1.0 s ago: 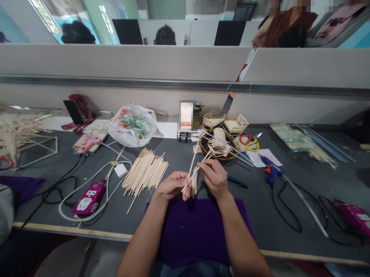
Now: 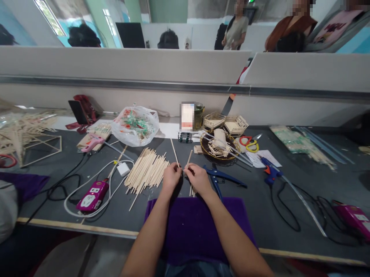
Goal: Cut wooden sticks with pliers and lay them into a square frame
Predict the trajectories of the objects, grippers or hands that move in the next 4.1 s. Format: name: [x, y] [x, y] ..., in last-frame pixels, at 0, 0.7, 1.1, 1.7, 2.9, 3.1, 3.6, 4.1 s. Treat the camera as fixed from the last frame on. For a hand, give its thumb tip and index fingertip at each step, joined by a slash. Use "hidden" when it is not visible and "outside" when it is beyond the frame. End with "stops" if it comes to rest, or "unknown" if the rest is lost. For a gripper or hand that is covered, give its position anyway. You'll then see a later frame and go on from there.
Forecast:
long wooden stick: [175, 154] [167, 143] [151, 142] [150, 142] [166, 161] [168, 161] [176, 162] [176, 162]
wooden stick: [188, 160] [181, 159] [178, 160] [178, 160] [184, 161] [189, 158] [181, 165] [182, 164]
white plastic bag of wrappers: [135, 125] [135, 125] [131, 125] [122, 128] stops
left hand: [180, 169]/[182, 167] [174, 145]/[173, 147] [155, 140]/[153, 138] [155, 138]/[151, 139] [175, 175]/[176, 176] [186, 171]/[188, 167] [183, 171]/[184, 171] [185, 171]/[187, 170]

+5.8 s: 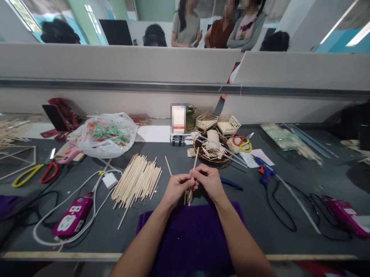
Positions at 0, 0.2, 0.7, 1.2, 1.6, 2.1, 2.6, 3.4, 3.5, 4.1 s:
blue cutting pliers: [228, 182] [228, 182] [213, 183] [214, 182] [214, 179] [197, 175] [197, 176] [195, 177] [194, 177] [192, 177]
wooden stick: [195, 164] [191, 167] [177, 166] [175, 167] [178, 166] [188, 167] [192, 171] stops
left hand: [197, 180]/[196, 181] [195, 179]/[194, 178] [182, 169]/[181, 168] [181, 168]/[180, 168] [183, 170]/[183, 169] [186, 176]/[189, 176] [184, 177]/[189, 179] [181, 178]/[188, 176] stops
right hand: [190, 170]/[190, 175] [198, 171]/[196, 164] [215, 194]/[218, 174] [217, 193]/[219, 174] [220, 188]/[215, 176] [205, 181]/[199, 170] [204, 184]/[198, 172] [199, 185]/[194, 177] [198, 185]/[193, 178] [195, 186]/[191, 182]

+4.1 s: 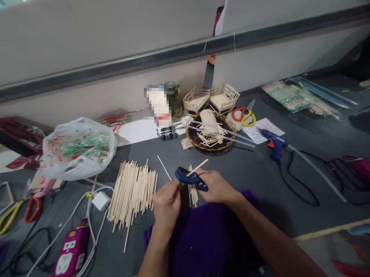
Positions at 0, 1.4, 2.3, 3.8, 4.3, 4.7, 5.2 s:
blue cutting pliers: [192, 179] [202, 174] [198, 175] [195, 174] stops
wooden stick: [189, 174] [193, 165] [194, 168] [189, 163] stops
left hand: [178, 185]/[185, 182] [188, 172]/[195, 167] [191, 178]/[191, 183] [186, 173]/[188, 179] [187, 173]/[188, 174] stops
right hand: [198, 186]/[193, 183] [205, 181]/[203, 178] [205, 184]/[196, 170] [202, 182]/[197, 172] stops

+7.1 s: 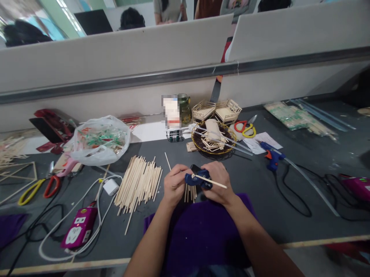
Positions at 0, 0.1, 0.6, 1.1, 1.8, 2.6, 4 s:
blue cutting pliers: [199, 178] [200, 178] [198, 174] [195, 167] [198, 168] [217, 174] [223, 178]
long wooden stick: [169, 163] [169, 163] [169, 163] [169, 163] [169, 163] [169, 163] [177, 165]
wooden stick: [194, 176] [194, 176] [194, 168] [191, 162] [184, 170] [177, 176] [182, 188]
left hand: [186, 175]/[196, 175] [186, 175]/[196, 175] [185, 171]/[194, 177] [186, 168]/[192, 169] [188, 168]/[191, 168] [182, 166]/[182, 159] [174, 174]/[173, 167]
right hand: [203, 179]/[199, 170] [203, 179]/[199, 170] [201, 180]/[196, 174] [199, 177]/[197, 175] [204, 178]/[197, 170] [217, 183]/[216, 167] [195, 156]/[194, 159]

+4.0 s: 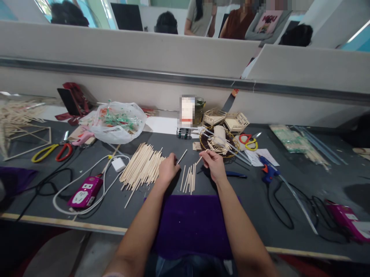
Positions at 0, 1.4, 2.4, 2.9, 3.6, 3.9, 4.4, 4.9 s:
long wooden stick: [181, 158] [179, 155] [180, 153] [172, 150] [184, 155] [189, 157] [187, 154] [187, 158]
left hand: [177, 165]/[177, 160] [184, 153]/[183, 154] [185, 154]/[181, 157] [178, 151]/[176, 154] unknown
right hand: [202, 152]/[199, 155] [200, 154]/[198, 155] [182, 171]/[184, 169] [189, 166]/[189, 167] [193, 172]/[195, 175] [195, 165]/[197, 170] [194, 165]/[192, 165] [193, 166]/[191, 168]

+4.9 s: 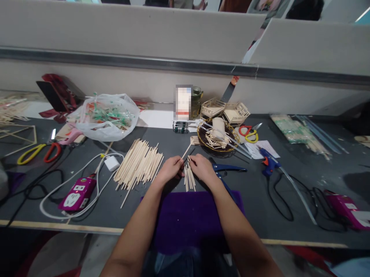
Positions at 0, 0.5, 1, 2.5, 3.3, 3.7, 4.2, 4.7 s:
long wooden stick: [184, 154] [186, 150] [185, 149] [204, 143] [209, 143] [210, 144] [240, 139] [251, 140]
short wooden stick: [190, 165] [191, 161] [186, 157] [195, 155] [199, 154] [200, 154] [221, 148] [228, 147]
left hand: [185, 161]/[183, 166] [188, 157]/[188, 161] [186, 156]/[189, 157] [178, 158]/[179, 158] [172, 161]/[173, 165] [173, 165]/[174, 169] [171, 149]/[167, 151] [192, 154]/[191, 155]
right hand: [190, 162]/[188, 164] [190, 156]/[188, 154] [184, 153]/[181, 151] [201, 144]/[200, 148] [206, 144]/[204, 147] [206, 145]/[204, 148] [233, 139]/[229, 144] [241, 139]/[236, 145]

